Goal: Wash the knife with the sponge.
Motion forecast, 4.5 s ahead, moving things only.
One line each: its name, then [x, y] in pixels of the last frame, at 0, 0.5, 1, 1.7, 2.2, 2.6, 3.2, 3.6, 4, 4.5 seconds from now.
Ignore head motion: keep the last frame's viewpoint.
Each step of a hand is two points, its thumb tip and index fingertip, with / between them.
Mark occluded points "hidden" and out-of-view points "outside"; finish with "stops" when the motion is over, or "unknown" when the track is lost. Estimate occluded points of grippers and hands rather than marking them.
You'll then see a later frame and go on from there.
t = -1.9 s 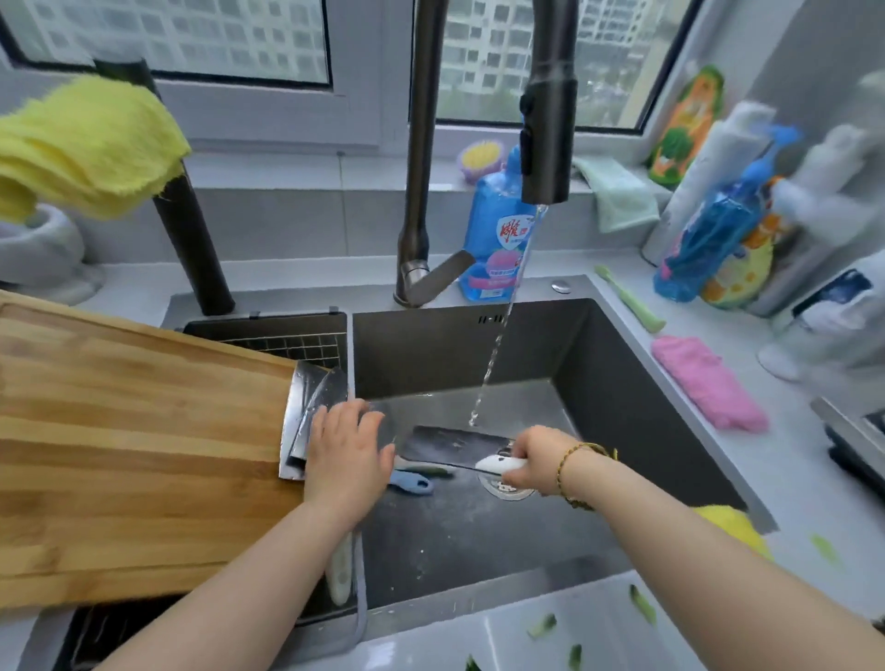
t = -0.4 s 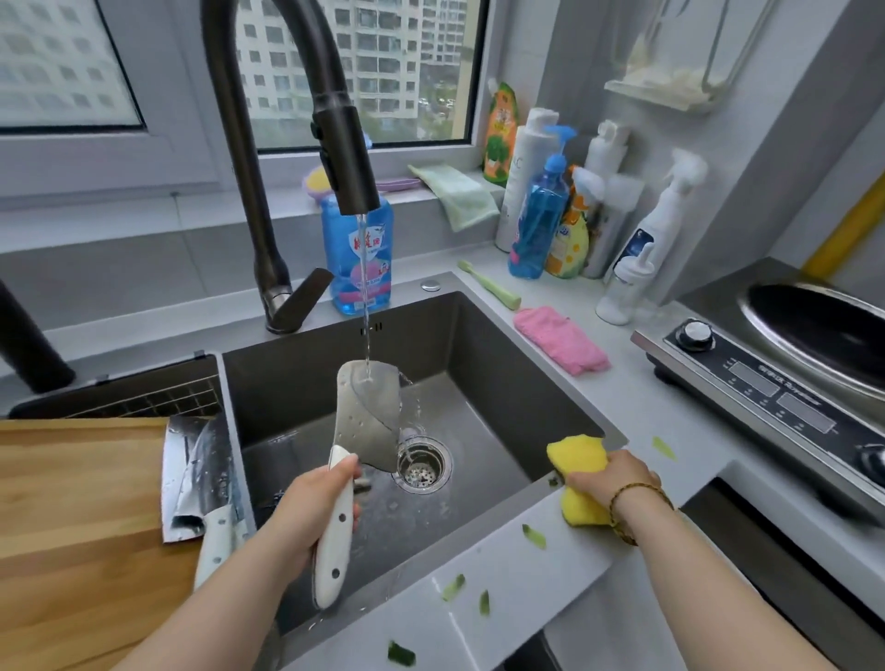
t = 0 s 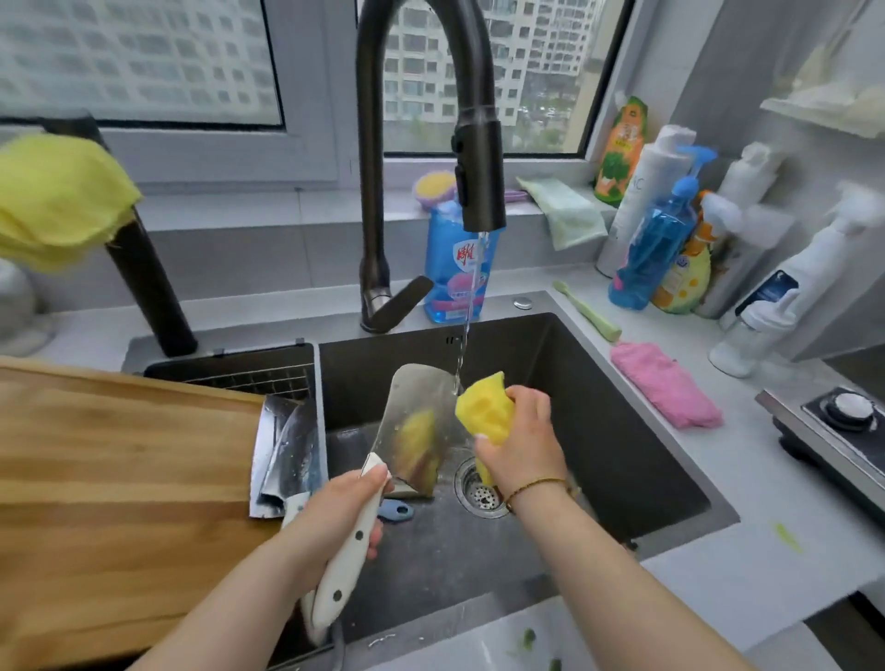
white-handled cleaver: [394, 454] [368, 448] [379, 453] [371, 437] [362, 417] [377, 443] [378, 451] [397, 446] [407, 449] [410, 438]
yellow and green sponge: [485, 415] [394, 379] [412, 394] [411, 382] [441, 386] [408, 400] [408, 425] [434, 414] [433, 411] [502, 418]
left hand: [384, 463]/[394, 492] [363, 453]/[373, 484] [374, 459]/[382, 490] [382, 460]/[377, 471] [370, 430]/[343, 445] [387, 460]/[356, 463] [384, 470]/[357, 467] [401, 467]/[374, 467] [411, 472]/[382, 460] [404, 464]/[380, 444]
right hand: [479, 429]/[500, 387] [390, 388]/[383, 373] [403, 391]/[401, 388] [405, 370]/[405, 363] [429, 380]/[432, 370] [411, 391]/[414, 386] [406, 420]/[407, 420] [435, 406]/[433, 410] [430, 403]/[432, 408] [509, 396]/[501, 397]

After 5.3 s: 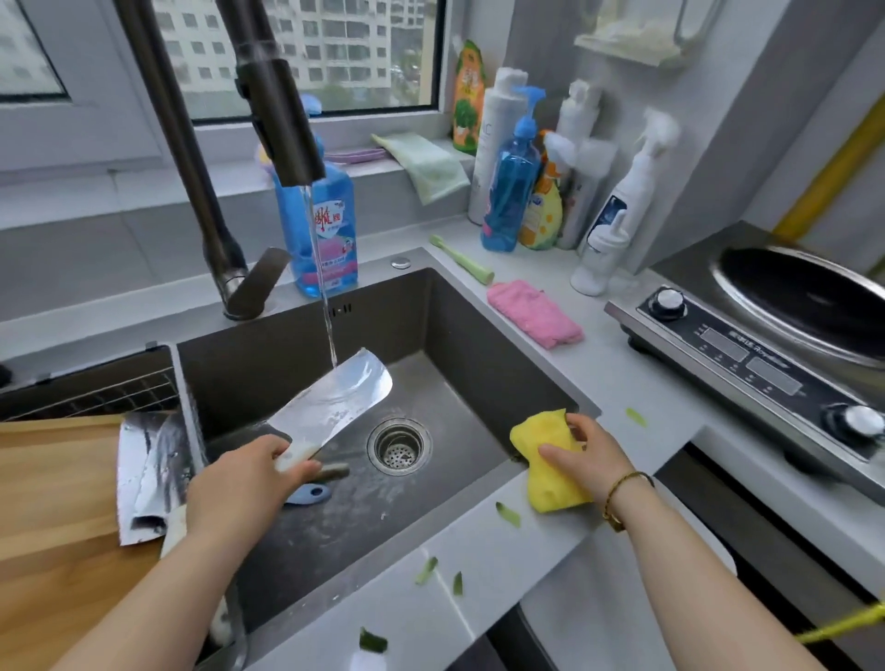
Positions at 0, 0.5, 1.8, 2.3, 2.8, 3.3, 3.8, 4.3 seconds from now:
white-handled cleaver: [318, 419] [318, 403] [310, 392] [330, 388] [354, 383] [334, 374] [356, 371] [348, 363]
left hand: [323, 445]/[291, 428] [319, 429]/[296, 417] [311, 417]/[289, 406] [322, 425]/[301, 417] [299, 429]/[303, 418] [305, 379]/[315, 376] [354, 436]/[359, 388] [351, 441]/[362, 395]
right hand: [536, 446]/[552, 415] [365, 427]/[333, 379] [351, 436]/[308, 388] [304, 406]/[298, 441] [342, 428]/[342, 435] [358, 416]/[372, 414] [385, 399]/[393, 388] [379, 397]/[383, 391]

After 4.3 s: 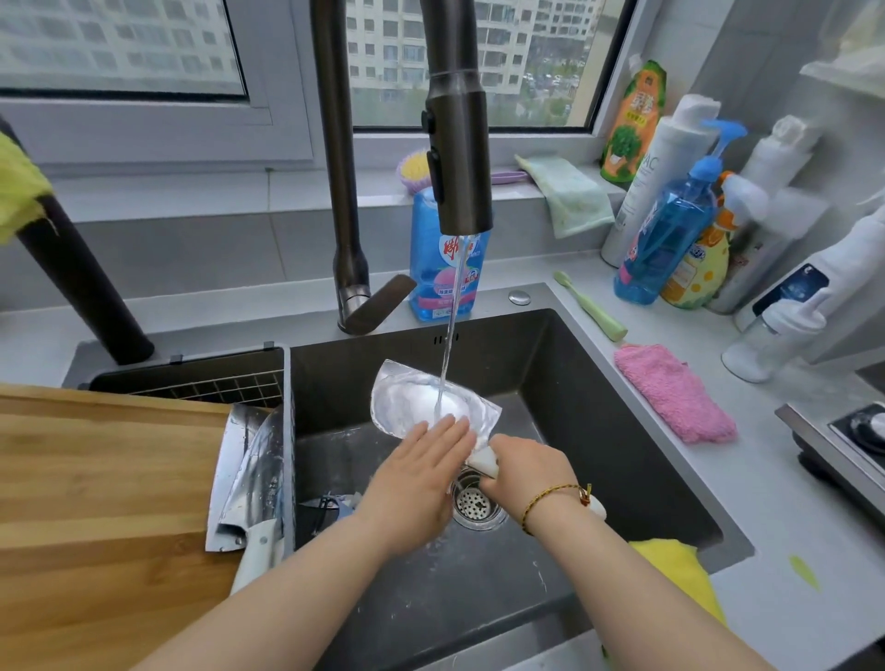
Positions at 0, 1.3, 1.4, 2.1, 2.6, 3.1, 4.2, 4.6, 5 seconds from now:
white-handled cleaver: [454, 415] [473, 438] [472, 430] [444, 427] [411, 437] [390, 453] [226, 488] [227, 496] [222, 490]
left hand: [441, 506]/[459, 450] [463, 536]/[457, 533] [477, 536]/[469, 538] [431, 502]/[413, 492] [356, 488]/[360, 465] [339, 517]/[346, 499] [213, 557]/[208, 563] [217, 563]/[200, 560] [202, 521]/[196, 497]
right hand: [481, 463]/[486, 457] [452, 464]/[454, 481] [444, 458]/[443, 479] [408, 459]/[401, 464] [447, 414]/[428, 432] [452, 416]/[435, 428] [284, 538]/[273, 498] [286, 538]/[275, 497] [364, 500]/[353, 479]

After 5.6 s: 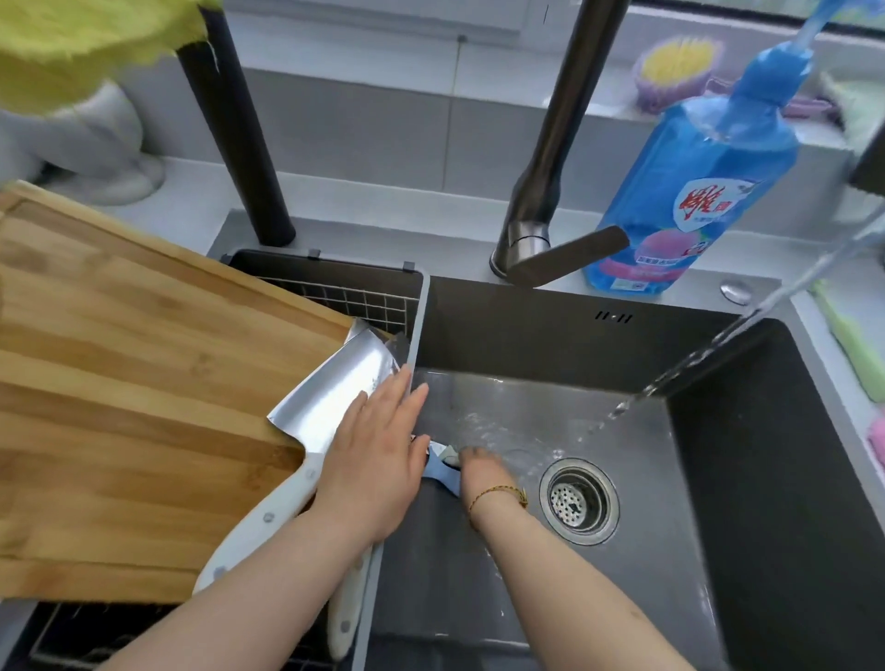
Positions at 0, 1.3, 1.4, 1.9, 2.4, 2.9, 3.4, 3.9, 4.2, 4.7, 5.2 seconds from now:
yellow and green sponge: outside outside outside outside outside [530, 473] [561, 475] [661, 461] [648, 462] [687, 444] [661, 450]
small cream-handled paring knife: [449, 455] [599, 533] [612, 553] [675, 649] [598, 576] [498, 502] [511, 502] [602, 528] [602, 507] [623, 503] [612, 492]
left hand: [425, 422]/[422, 377] [538, 552]/[550, 520] [547, 566]/[563, 537] [592, 601]/[619, 630] [537, 550]/[556, 539] [462, 483]/[495, 473] [470, 481]/[503, 481] [525, 503]/[568, 514] [526, 497]/[568, 497] [548, 486]/[589, 490] [550, 495]/[575, 487]
right hand: [470, 477]/[464, 450] [537, 525]/[534, 505] [575, 545]/[579, 512] outside [777, 639]/[839, 647] [499, 469]/[515, 408] [530, 488]/[542, 404] [604, 462]/[612, 439] [605, 454]/[598, 429] [644, 439]/[645, 408] [627, 442]/[614, 418]

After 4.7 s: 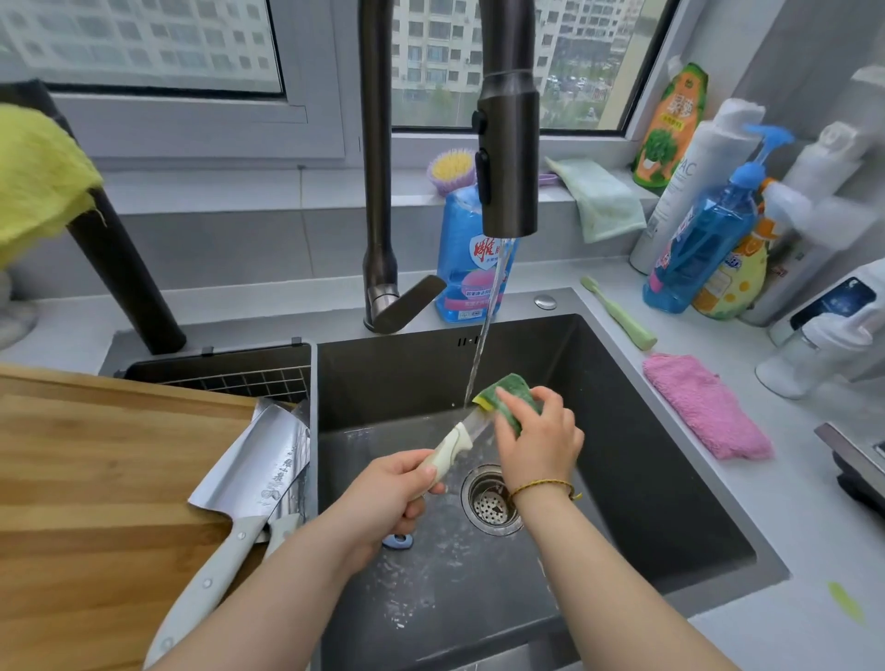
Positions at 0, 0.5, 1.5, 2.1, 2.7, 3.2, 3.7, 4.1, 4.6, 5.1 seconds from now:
yellow and green sponge: [507, 400] [488, 407] [498, 403] [509, 399] [484, 407] [514, 409] [627, 496] [680, 619] [700, 622] [700, 622]
small cream-handled paring knife: [458, 439] [453, 438] [442, 423] [446, 427] [441, 427] [448, 437] [462, 448] [469, 466] [446, 436] [429, 420]
left hand: [431, 463]/[456, 453] [435, 470]/[451, 458] [415, 435]/[415, 405] [420, 440]/[421, 409] [415, 440]/[415, 409] [421, 447]/[420, 415] [434, 470]/[433, 440] [443, 488]/[444, 460] [420, 459]/[420, 431] [401, 441]/[402, 414]
right hand: [495, 412]/[490, 391] [479, 415]/[470, 404] [489, 411]/[487, 397] [503, 401]/[504, 385] [469, 422]/[466, 413] [503, 411]/[505, 393] [590, 531]/[604, 501] [628, 644]/[650, 627] [500, 446]/[508, 439] [452, 397]/[443, 419]

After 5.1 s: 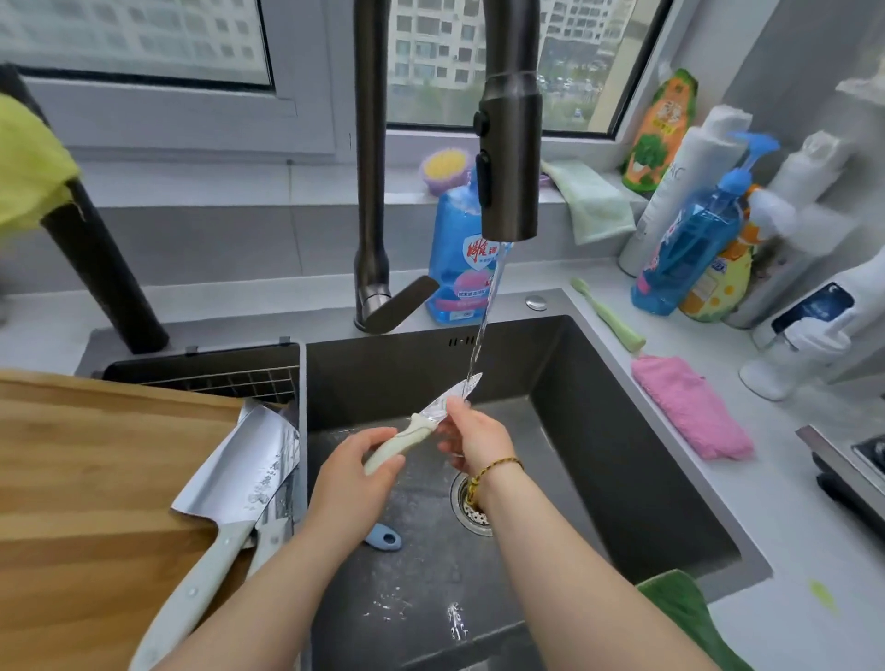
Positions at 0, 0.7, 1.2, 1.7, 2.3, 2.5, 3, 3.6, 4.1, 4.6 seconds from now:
small cream-handled paring knife: [422, 423] [448, 430] [473, 438] [479, 446] [410, 432] [341, 441] [240, 481] [262, 454] [281, 416] [281, 416]
blue peeler: [382, 537] [382, 537] [382, 537] [382, 537] [382, 537] [382, 537] [382, 537] [349, 521] [356, 527] [387, 496]
left hand: [393, 444]/[394, 417] [414, 443]/[426, 446] [459, 415]/[463, 420] [437, 401]/[459, 422] [417, 493]/[415, 479] [368, 495]/[362, 479] [229, 514]/[225, 499] [260, 462]/[243, 450] [328, 489]/[311, 473] [343, 464]/[323, 415]
right hand: [445, 400]/[436, 422] [424, 440]/[407, 451] [482, 455]/[487, 442] [485, 458]/[490, 445] [417, 445]/[400, 454] [356, 454]/[337, 470] [351, 486]/[343, 498] [361, 526]/[365, 516] [378, 523]/[376, 508] [393, 519]/[380, 521]

